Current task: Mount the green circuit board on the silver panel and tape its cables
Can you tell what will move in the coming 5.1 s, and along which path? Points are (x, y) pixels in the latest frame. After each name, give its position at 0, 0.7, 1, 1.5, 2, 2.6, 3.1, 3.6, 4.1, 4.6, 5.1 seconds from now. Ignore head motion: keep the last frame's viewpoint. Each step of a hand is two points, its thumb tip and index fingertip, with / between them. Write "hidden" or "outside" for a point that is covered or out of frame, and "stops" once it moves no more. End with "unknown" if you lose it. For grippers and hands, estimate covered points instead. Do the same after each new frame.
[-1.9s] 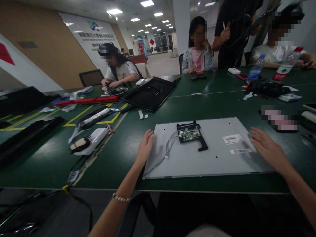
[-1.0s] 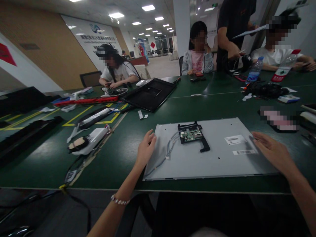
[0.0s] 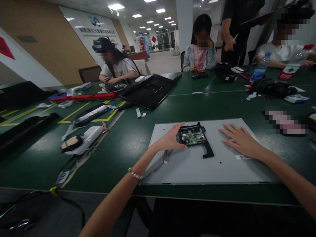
green circuit board in black bracket with cables: (194, 136) (203, 145) (202, 145) (201, 143) stops
short white tape piece: (144, 115) (144, 115) (144, 115) (144, 115) (144, 115) (144, 114) (145, 113) (185, 117) (207, 128) (206, 128) (204, 129)
left hand: (185, 148)/(187, 122) (195, 159)/(195, 128) (187, 157)/(186, 127) (174, 148)/(172, 128) (190, 154)/(193, 125) (152, 121)/(155, 114) (143, 115)/(144, 117) (182, 118)/(183, 119) (203, 130)/(204, 132) (204, 130)/(206, 130) (197, 119)/(201, 120)
right hand: (225, 142)/(220, 130) (225, 141)/(220, 130) (224, 140)/(220, 129) (223, 137)/(219, 127) (221, 135)/(217, 126) (222, 136)/(217, 126) (221, 136)/(217, 126) (222, 135)/(217, 126) (222, 135)/(218, 126) (222, 135)/(218, 126) (216, 144)/(212, 123)

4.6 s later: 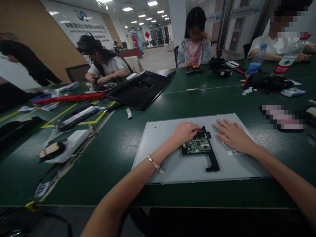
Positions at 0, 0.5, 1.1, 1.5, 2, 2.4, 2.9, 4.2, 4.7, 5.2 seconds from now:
silver metal panel: (198, 148) (198, 148) (198, 148) (198, 148) (198, 148) (198, 148) (198, 148) (198, 148) (198, 148) (175, 148)
long white tape strip: (129, 113) (129, 113) (128, 115) (128, 112) (170, 101) (171, 126) (164, 147) (171, 152) (116, 152) (116, 152)
left hand: (198, 130)/(200, 130) (190, 119)/(194, 120) (130, 118)/(132, 112) (128, 118)/(131, 117) (165, 106)/(169, 106) (170, 136)/(176, 136) (172, 156)/(177, 154) (175, 158)/(168, 143) (142, 164)/(133, 152) (135, 170)/(123, 160)
right hand: (217, 136)/(213, 126) (211, 146)/(207, 123) (204, 154)/(198, 128) (204, 154)/(199, 127) (204, 154)/(200, 126) (205, 154)/(201, 126) (205, 154)/(201, 126) (218, 139)/(216, 118) (266, 142)/(265, 129) (215, 169)/(209, 148)

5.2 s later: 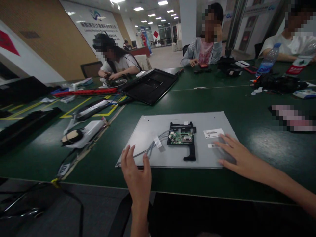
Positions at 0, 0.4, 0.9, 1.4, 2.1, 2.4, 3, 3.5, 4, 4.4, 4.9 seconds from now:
silver metal panel: (183, 140) (166, 138) (156, 139) (157, 138) (157, 138) (157, 138) (157, 138) (157, 138) (157, 138) (163, 141) (173, 141)
green circuit board in black bracket with cables: (181, 136) (181, 136) (181, 136) (151, 132) (149, 126) stops
short white tape piece: (186, 123) (186, 123) (186, 123) (186, 123) (186, 123) (186, 123) (186, 123) (153, 112) stops
long white tape strip: (157, 142) (157, 142) (157, 142) (157, 142) (157, 142) (128, 130) (141, 108) stops
left hand: (146, 155)/(136, 145) (147, 155)/(138, 146) (150, 155)/(141, 144) (163, 146)/(156, 130) (148, 137)/(143, 124) (127, 136)/(127, 129) (139, 114)/(142, 111) (152, 113)/(153, 111) (136, 114)/(135, 112) (129, 122)/(120, 127) unknown
right hand: (220, 161)/(215, 142) (195, 160)/(191, 141) (186, 170)/(179, 146) stops

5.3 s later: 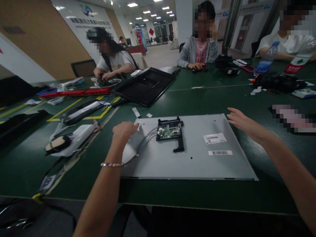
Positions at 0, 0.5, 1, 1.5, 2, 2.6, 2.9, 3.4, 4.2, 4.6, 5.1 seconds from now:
silver metal panel: (183, 145) (197, 148) (206, 149) (214, 148) stops
green circuit board in black bracket with cables: (169, 131) (169, 131) (169, 131) (169, 131) (169, 131) (210, 138) (211, 140) (210, 141) stops
short white tape piece: (149, 115) (149, 115) (149, 115) (149, 115) (149, 115) (149, 115) (149, 115) (149, 115) (151, 115) (178, 110) (213, 124)
left hand: (142, 123)/(134, 128) (150, 124)/(143, 128) (156, 125)/(149, 129) (161, 124)/(154, 129) (183, 130)/(183, 118) (195, 150)/(198, 123) (199, 154)/(201, 124) (197, 154)/(200, 123) (152, 115)/(152, 117) (179, 112)/(179, 112) (209, 128)/(209, 129)
right hand: (228, 115)/(227, 109) (229, 120)/(231, 110) (230, 126)/(232, 118) (232, 122)/(234, 114) (225, 128)/(226, 120) stops

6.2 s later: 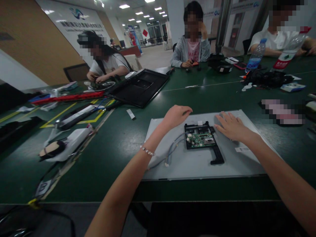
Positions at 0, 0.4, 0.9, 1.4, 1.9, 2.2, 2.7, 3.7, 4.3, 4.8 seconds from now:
silver metal panel: (204, 144) (204, 144) (204, 144) (204, 144) (204, 144) (204, 144) (204, 144) (204, 144) (200, 145) (174, 145)
long white tape strip: (131, 114) (131, 114) (130, 114) (138, 98) (169, 143) (171, 147) (174, 150) (173, 151) (110, 149) (110, 149)
left hand: (189, 112)/(193, 113) (144, 108)/(145, 106) (131, 119)/(132, 116) (134, 100)/(139, 107) (175, 151)/(178, 153) (179, 157)/(182, 155) (174, 152)/(177, 148) (177, 157)/(172, 147) (138, 163)/(128, 153) (136, 164)/(121, 157)
right hand: (216, 125)/(217, 117) (216, 125)/(216, 118) (216, 125)/(216, 118) (216, 126)/(215, 117) (206, 128)/(198, 117) (192, 148)/(181, 142) (193, 150)/(182, 145) (264, 136)/(259, 127) (253, 155)/(247, 136) (216, 165)/(206, 148)

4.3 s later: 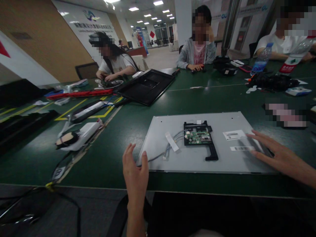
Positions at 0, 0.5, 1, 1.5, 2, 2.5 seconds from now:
silver metal panel: (202, 142) (178, 140) (156, 138) (152, 139) stops
green circuit board in black bracket with cables: (198, 136) (198, 136) (198, 136) (144, 132) (140, 124) (140, 125)
left hand: (145, 153)/(136, 144) (143, 154)/(131, 147) (148, 155)/(138, 146) (154, 152)/(149, 138) (150, 135)/(147, 126) (149, 137)/(147, 128)
right hand: (253, 153)/(248, 136) (217, 161)/(208, 144) (185, 156)/(178, 143) (176, 156)/(172, 143) stops

